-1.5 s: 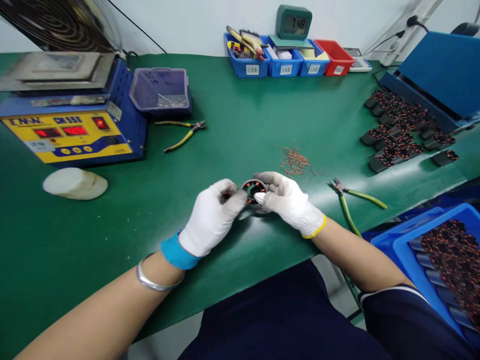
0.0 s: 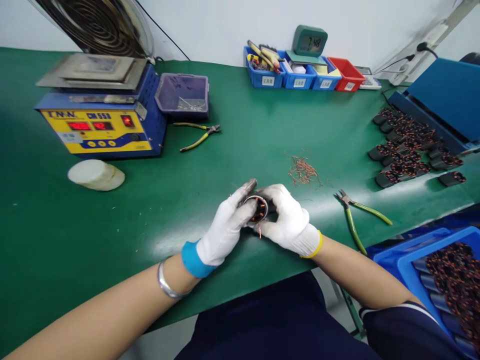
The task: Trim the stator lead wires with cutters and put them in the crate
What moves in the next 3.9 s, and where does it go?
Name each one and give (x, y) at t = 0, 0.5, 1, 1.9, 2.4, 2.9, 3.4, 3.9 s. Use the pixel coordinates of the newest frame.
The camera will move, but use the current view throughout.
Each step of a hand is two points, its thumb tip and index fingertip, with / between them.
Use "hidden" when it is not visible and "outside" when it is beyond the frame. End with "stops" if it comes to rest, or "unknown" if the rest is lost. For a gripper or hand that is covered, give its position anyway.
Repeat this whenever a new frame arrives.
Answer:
green-handled cutters: (349, 204) (349, 204) (349, 204) (351, 207) (324, 200) (284, 198) (281, 200) (277, 193)
copper-wound stator: (256, 209) (258, 205) (257, 207) (255, 223) (255, 222) (253, 220) stops
left hand: (260, 197)/(261, 183) (251, 190)/(241, 204) (260, 200)/(255, 196) (263, 208)/(257, 183) (258, 208)/(260, 184) (260, 206)/(264, 184) stops
right hand: (253, 224)/(255, 194) (254, 221)/(263, 194) (252, 223)/(263, 197) (363, 231)/(367, 215) (331, 213)/(323, 188) (303, 206)/(288, 183) (297, 204)/(292, 193) (292, 199)/(283, 182)

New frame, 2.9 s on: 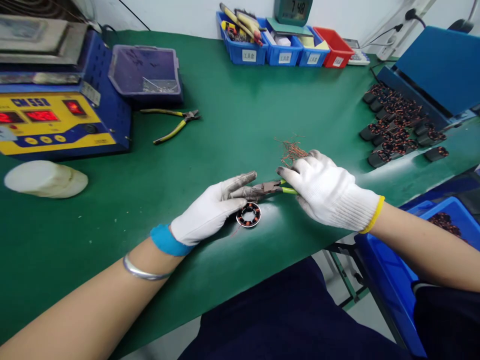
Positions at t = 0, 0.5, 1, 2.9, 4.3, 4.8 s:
green-handled cutters: (279, 187) (276, 189) (272, 183) (334, 198) stops
copper-wound stator: (248, 214) (248, 214) (249, 214) (349, 172) (358, 110) (355, 104)
right hand: (299, 193)/(282, 171) (293, 191)/(286, 180) (287, 187)/(276, 170) (354, 179)/(368, 157) (353, 123)/(361, 116) (387, 161)/(396, 164)

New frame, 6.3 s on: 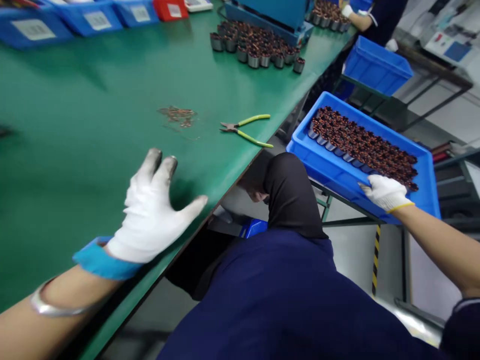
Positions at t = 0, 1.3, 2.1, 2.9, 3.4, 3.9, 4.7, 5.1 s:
bunch of copper-wound stators: (329, 130) (329, 130) (333, 139) (328, 143) (328, 143) stops
right hand: (360, 185)/(368, 186) (357, 180)/(358, 175) (331, 150)/(341, 131) (326, 156)/(337, 140) (329, 156)/(336, 138) (329, 155)/(337, 137) (332, 159)/(335, 136) (334, 158)/(335, 134)

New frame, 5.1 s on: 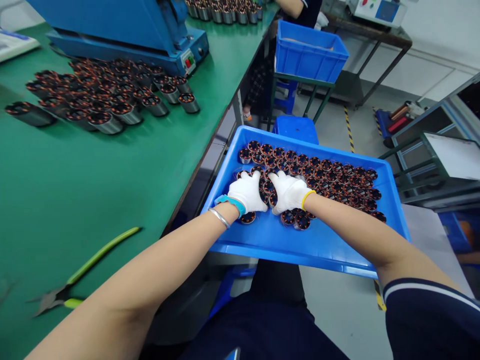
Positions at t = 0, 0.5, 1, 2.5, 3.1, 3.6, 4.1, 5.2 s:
bunch of copper-wound stators: (267, 189) (265, 191) (267, 192) (39, 268) hidden hidden hidden hidden
bunch of copper-wound stators: (330, 189) (330, 189) (330, 189) (330, 189) (330, 189) (330, 189) (330, 189) (307, 205)
left hand: (268, 209)/(259, 176) (265, 212)/(258, 179) (269, 212)/(259, 182) (97, 306)/outside unknown
right hand: (274, 215)/(270, 177) (274, 217)/(269, 181) (273, 218)/(271, 180) (90, 304)/(37, 238) unknown

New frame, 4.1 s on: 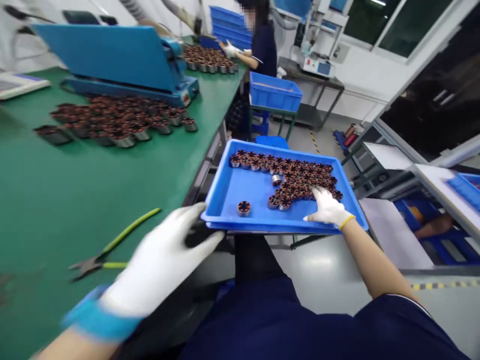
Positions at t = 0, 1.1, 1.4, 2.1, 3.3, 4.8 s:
bunch of copper-wound stators: (294, 190) (287, 193) (287, 192) (282, 196) stops
left hand: (217, 229)/(207, 204) (290, 211)/(286, 178) (294, 206)/(284, 176) (288, 212)/(282, 185) (283, 212)/(278, 184) (285, 209)/(274, 185)
right hand: (306, 218)/(312, 187) (300, 214)/(296, 182) (294, 207)/(294, 178) (289, 211)/(287, 180) (290, 214)/(283, 179) (289, 208)/(277, 177)

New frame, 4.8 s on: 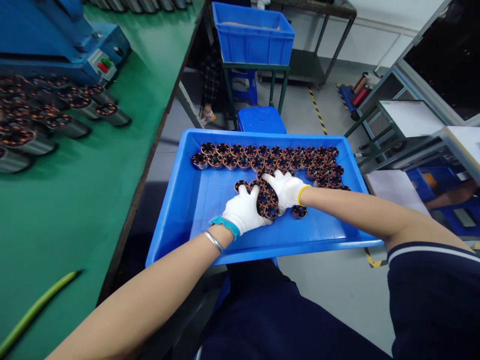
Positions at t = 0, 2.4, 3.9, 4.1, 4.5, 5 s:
bunch of copper-wound stators: (267, 199) (196, 208) hidden hidden hidden hidden
bunch of copper-wound stators: (330, 180) (330, 180) (330, 180) (330, 180) (322, 186) (317, 189)
left hand: (273, 221)/(258, 188) (198, 269)/(150, 223) unknown
right hand: (280, 216)/(262, 175) (226, 204)/(208, 190) (308, 221)/(322, 187) (324, 226)/(342, 188) (318, 210)/(324, 169) (316, 209)/(323, 174)

